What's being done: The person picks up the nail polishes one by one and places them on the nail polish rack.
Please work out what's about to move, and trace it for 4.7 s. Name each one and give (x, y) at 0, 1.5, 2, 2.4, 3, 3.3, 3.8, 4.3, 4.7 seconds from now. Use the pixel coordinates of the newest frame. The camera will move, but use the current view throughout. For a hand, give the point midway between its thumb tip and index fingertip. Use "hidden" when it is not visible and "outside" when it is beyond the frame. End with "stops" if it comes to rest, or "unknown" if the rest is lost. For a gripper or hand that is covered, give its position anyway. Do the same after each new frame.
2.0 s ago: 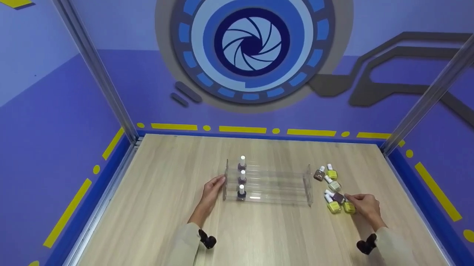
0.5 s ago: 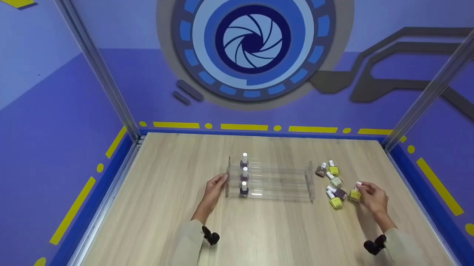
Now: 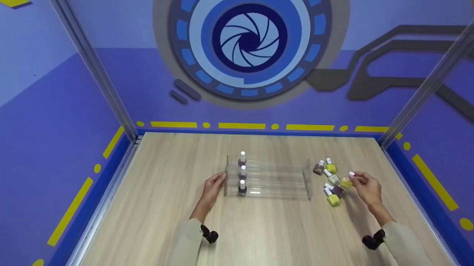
yellow nail polish bottle: (347, 182) (298, 161) (283, 159) (275, 161) stops
right hand: (353, 177) (303, 158) (288, 156) (279, 159) (276, 160) (287, 157) (321, 157) (339, 178) (339, 190)

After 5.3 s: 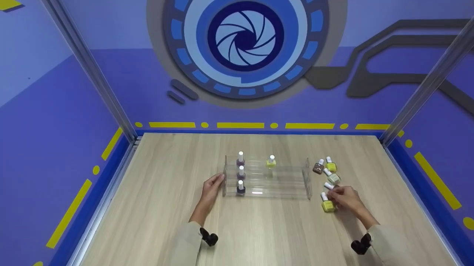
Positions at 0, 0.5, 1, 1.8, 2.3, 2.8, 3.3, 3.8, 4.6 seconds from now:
yellow nail polish bottle: (327, 205) (327, 206) (328, 203) (326, 195) (322, 184) (306, 174) (291, 172) (281, 171) (272, 176)
right hand: (331, 196) (327, 201) (329, 197) (329, 190) (325, 179) (310, 171) (295, 170) (284, 170) (276, 175)

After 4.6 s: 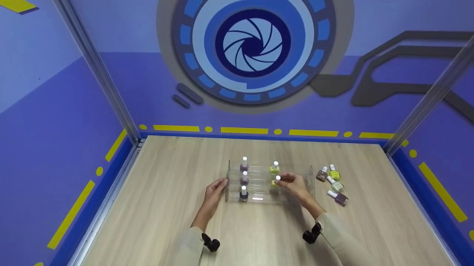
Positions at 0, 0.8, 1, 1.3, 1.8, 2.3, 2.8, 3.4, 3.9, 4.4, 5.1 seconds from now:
yellow nail polish bottle: (334, 174) (334, 174) (334, 174) (334, 174) (334, 174) (334, 174) (333, 172) (334, 172) (336, 175) (341, 176) (345, 179)
right hand: (279, 182) (284, 180) (297, 176) (318, 171) (341, 172) (337, 170) (339, 173) (334, 173) (338, 176) (343, 176) (347, 177)

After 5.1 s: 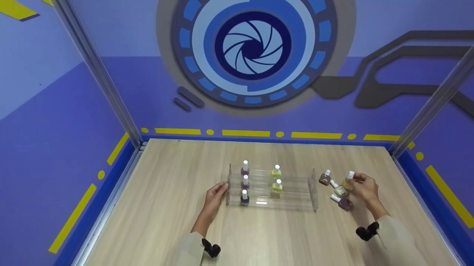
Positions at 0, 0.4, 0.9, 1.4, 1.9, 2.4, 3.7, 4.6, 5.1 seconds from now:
yellow nail polish bottle: (348, 183) (342, 181) (325, 184) (305, 187) (296, 192) (285, 196) (277, 201) stops
right hand: (350, 181) (343, 181) (328, 183) (308, 187) (299, 192) (289, 197) (289, 197) (347, 197) (346, 201)

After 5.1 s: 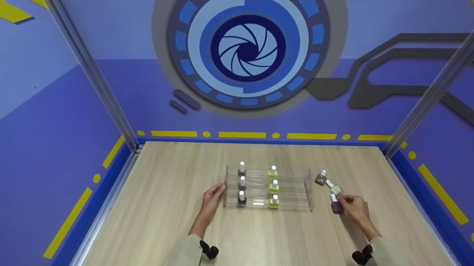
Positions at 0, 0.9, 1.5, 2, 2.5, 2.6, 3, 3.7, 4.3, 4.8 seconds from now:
plum nail polish bottle: (336, 205) (337, 207) (335, 203) (331, 192) (320, 180) (319, 178) (312, 174) (302, 170) (298, 174) (299, 174)
right hand: (341, 200) (339, 200) (339, 198) (335, 189) (324, 177) (323, 175) (316, 170) (306, 168) (302, 172) (313, 170)

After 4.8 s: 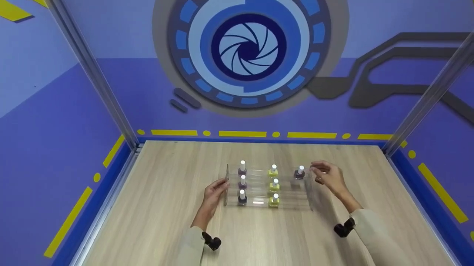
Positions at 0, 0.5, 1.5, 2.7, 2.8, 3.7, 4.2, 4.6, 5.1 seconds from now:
pale green nail polish bottle: (336, 190) (336, 190) (334, 187) (337, 195) (336, 195) (321, 183) (306, 184) (301, 186) (299, 188)
right hand: (314, 169) (338, 175) (332, 185) (340, 190) (339, 190) (325, 181) (311, 182) (306, 184) (303, 186)

